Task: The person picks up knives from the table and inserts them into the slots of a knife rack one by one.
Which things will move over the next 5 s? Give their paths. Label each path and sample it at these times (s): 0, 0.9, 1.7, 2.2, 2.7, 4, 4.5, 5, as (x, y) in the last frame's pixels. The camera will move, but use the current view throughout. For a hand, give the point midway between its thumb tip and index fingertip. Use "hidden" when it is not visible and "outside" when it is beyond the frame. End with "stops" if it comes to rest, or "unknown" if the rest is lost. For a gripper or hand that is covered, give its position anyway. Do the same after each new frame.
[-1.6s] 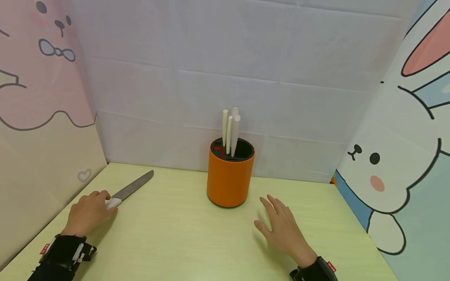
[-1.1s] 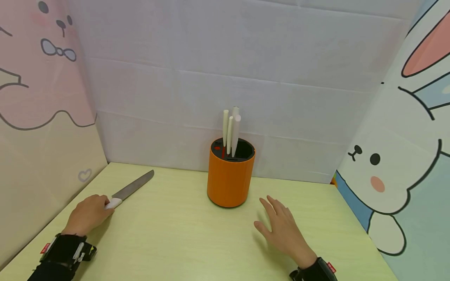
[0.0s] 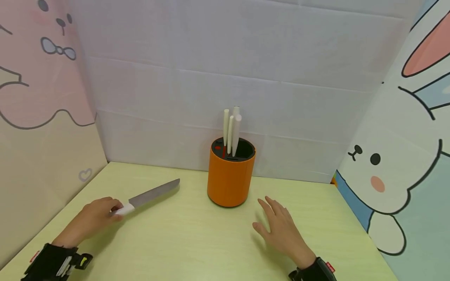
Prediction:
large white-handled knife: (134, 205) (162, 222) (195, 224) (220, 224) (235, 226) (242, 227) stops
left hand: (122, 215) (145, 230) (179, 230) (204, 229) (220, 230) (226, 230) (219, 211) (206, 197)

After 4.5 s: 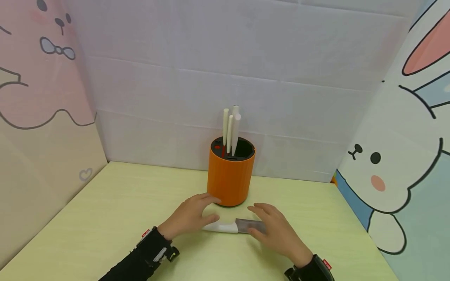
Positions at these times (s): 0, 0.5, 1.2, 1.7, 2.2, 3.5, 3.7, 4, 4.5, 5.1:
large white-handled knife: (241, 227) (241, 227) (241, 227) (240, 227) (243, 224) (243, 192) (244, 193) (244, 193) (241, 194) (241, 196)
left hand: (219, 211) (205, 196) (199, 193) (198, 194) (197, 193) (198, 193) (198, 193) (198, 194) (199, 194) (206, 186)
right hand: (247, 219) (230, 219) (218, 225) (220, 228) (223, 224) (239, 184) stops

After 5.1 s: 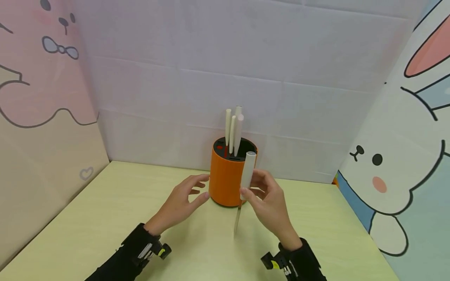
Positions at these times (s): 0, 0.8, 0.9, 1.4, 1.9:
left hand: (209, 185) (249, 158) (251, 158) stops

